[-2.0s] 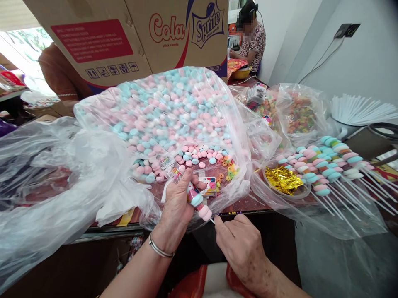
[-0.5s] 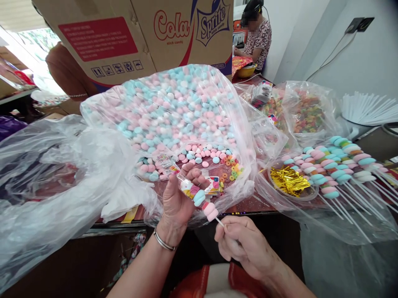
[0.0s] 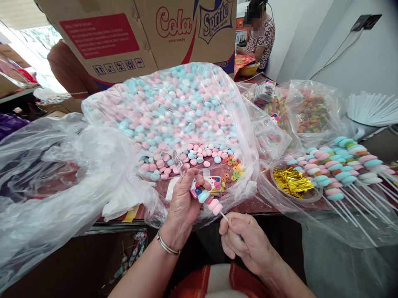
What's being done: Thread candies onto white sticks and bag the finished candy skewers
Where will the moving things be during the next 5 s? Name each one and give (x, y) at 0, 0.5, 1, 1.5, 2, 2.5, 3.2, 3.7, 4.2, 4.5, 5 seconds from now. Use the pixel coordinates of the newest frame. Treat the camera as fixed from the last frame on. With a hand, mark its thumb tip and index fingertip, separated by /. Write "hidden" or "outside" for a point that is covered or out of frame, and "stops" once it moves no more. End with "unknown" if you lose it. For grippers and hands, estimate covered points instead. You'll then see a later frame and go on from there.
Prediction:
pastel candy skewer: (206, 199) (207, 201) (205, 200) (208, 197) (206, 199) (206, 196) (206, 202) (209, 206) (210, 207) (207, 209) (204, 210)
clear printed candy sleeve: (189, 179) (193, 177) (189, 178) (190, 181) (195, 177) (192, 181) (193, 183) (194, 185) (195, 188) (191, 192) (194, 194)
left hand: (193, 168)/(198, 172) (202, 174)/(205, 182) (184, 160)/(192, 163) (193, 166)/(193, 174) (202, 170)/(202, 179) (204, 174)/(204, 181) (196, 181)/(211, 186) (205, 189)/(218, 200) (184, 184)/(210, 179) (184, 173)/(195, 177) (197, 175)/(203, 185)
right hand: (227, 221)/(222, 235) (223, 224)/(215, 229) (228, 221)/(226, 235) (228, 217)/(223, 228) (225, 226)/(215, 221) (227, 221)/(218, 212) (227, 227)/(213, 212) (225, 232)/(220, 200) (231, 235)/(218, 209) (229, 237)/(215, 208) (226, 238)/(208, 211)

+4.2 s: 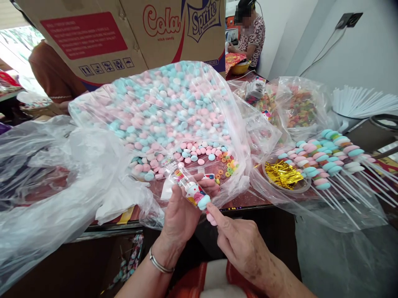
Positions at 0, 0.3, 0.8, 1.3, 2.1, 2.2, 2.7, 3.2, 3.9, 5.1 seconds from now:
pastel candy skewer: (203, 203) (201, 205) (198, 206) (200, 203) (195, 204) (194, 205) (196, 204) (196, 198) (191, 198) (192, 200)
clear printed candy sleeve: (188, 185) (184, 190) (187, 191) (187, 191) (185, 191) (185, 191) (183, 190) (182, 183) (180, 188) (180, 190)
left hand: (176, 182)/(202, 176) (176, 171)/(188, 175) (190, 173)/(196, 183) (192, 175)/(197, 181) (185, 177)/(191, 179) (185, 178)/(192, 179) (184, 176)/(190, 178) (201, 187)/(200, 186) (188, 172)/(186, 176) (184, 173)/(180, 178)
right hand: (225, 229)/(210, 204) (223, 231)/(208, 204) (221, 233)/(202, 207) (221, 219)/(207, 206) (216, 225)/(200, 206) (215, 225)/(200, 207) (216, 218)/(213, 218) (210, 216)/(208, 227) (208, 215)/(207, 224) (213, 215)/(210, 224)

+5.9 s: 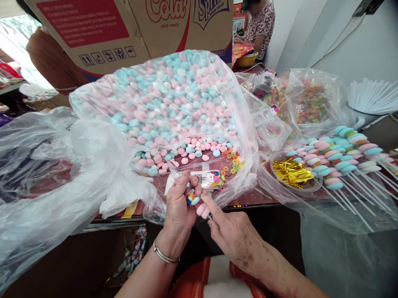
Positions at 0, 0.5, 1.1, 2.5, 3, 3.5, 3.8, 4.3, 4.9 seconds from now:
pastel candy skewer: (195, 201) (195, 201) (196, 199) (201, 192) (201, 190) (187, 193) (196, 183) (194, 176) (204, 173)
clear printed candy sleeve: (186, 187) (187, 188) (188, 186) (194, 182) (193, 181) (169, 178) (187, 171) (188, 169) (199, 166)
left hand: (190, 172)/(192, 177) (185, 172)/(192, 175) (193, 176)/(197, 178) (198, 198)/(202, 200) (201, 206)/(205, 204) (179, 165)/(178, 166) (201, 165)/(200, 170) (210, 175)/(212, 177) (220, 185)/(231, 195)
right hand: (217, 218)/(202, 195) (217, 220)/(198, 201) (218, 213)/(201, 197) (220, 213)/(204, 197) (221, 211)/(206, 195) (216, 207)/(211, 199) (215, 207)/(213, 214) (222, 204)/(215, 205) (229, 199)/(219, 196)

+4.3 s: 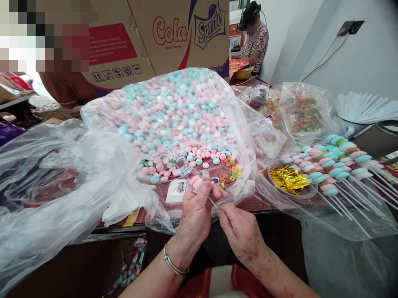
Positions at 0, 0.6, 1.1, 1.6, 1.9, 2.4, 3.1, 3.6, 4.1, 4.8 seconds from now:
pastel candy skewer: (197, 183) (205, 181) (206, 190) (209, 197) (212, 203) (227, 221) (226, 222) (227, 226) (226, 225) (231, 217)
clear printed candy sleeve: (190, 176) (201, 173) (200, 189) (205, 196) (209, 203) (226, 224) (225, 225) (226, 228) (225, 227) (229, 219)
gold twist tie: hidden hidden hidden hidden hidden hidden hidden hidden (285, 161) (239, 192)
left hand: (211, 182)/(213, 184) (220, 192)/(232, 202) (236, 228)/(240, 241) unknown
right hand: (223, 211)/(216, 212) (230, 205)/(220, 203) (225, 199)/(223, 206) (235, 219)/(237, 224) (249, 209)/(257, 226) (279, 167)/(275, 171) (284, 164)/(279, 168) (284, 169)/(284, 175) (291, 163)/(282, 162) (245, 192)/(245, 202)

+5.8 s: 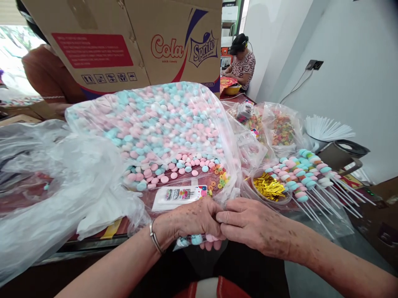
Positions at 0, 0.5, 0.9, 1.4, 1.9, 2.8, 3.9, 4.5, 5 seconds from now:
pastel candy skewer: (199, 239) (200, 245) (200, 248) (201, 255) (202, 267) hidden hidden hidden hidden
clear printed candy sleeve: (197, 239) (197, 245) (196, 248) (199, 257) (202, 272) hidden hidden hidden hidden
gold twist tie: (224, 216) (223, 237) (222, 236) (220, 182) (200, 203) hidden hidden hidden hidden
clear printed candy sleeve: (180, 195) (180, 195) (180, 195) (180, 195) (180, 195) (180, 195) (198, 197) (215, 210) (218, 213)
left hand: (222, 239)/(226, 243) (224, 253)/(225, 255) (223, 251)/(224, 253) (215, 194)/(220, 194) (165, 191)/(193, 217) (112, 232)/(110, 224) (205, 202)/(203, 194) (221, 208)/(215, 215) (226, 207)/(222, 219)
right hand: (228, 237)/(224, 237) (224, 242)/(227, 246) (223, 237)/(227, 244) (226, 187)/(223, 195) (208, 206)/(204, 217) (185, 245)/(186, 258) (219, 197)/(214, 196) (236, 204)/(232, 212) (276, 195)/(271, 201)

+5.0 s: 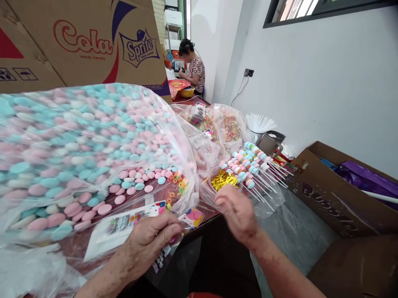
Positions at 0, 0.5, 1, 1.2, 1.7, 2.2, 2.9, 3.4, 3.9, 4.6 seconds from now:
clear printed candy sleeve: (175, 233) (162, 239) (147, 245) (142, 249) (139, 251) (136, 255) (134, 255) (133, 258) (130, 257) (127, 266)
pastel candy skewer: hidden (252, 164) (214, 199) (205, 205) (201, 209) (201, 213) (199, 214) (198, 215) (196, 218) (190, 230)
right hand: (223, 197)/(222, 203) (267, 179)/(264, 180) (242, 201)/(231, 195) (234, 204)/(223, 200) (232, 204)/(221, 202) (232, 205)/(221, 204) (229, 206)/(219, 206) (227, 206)/(218, 207) (225, 210)/(217, 212) (220, 216)/(214, 222)

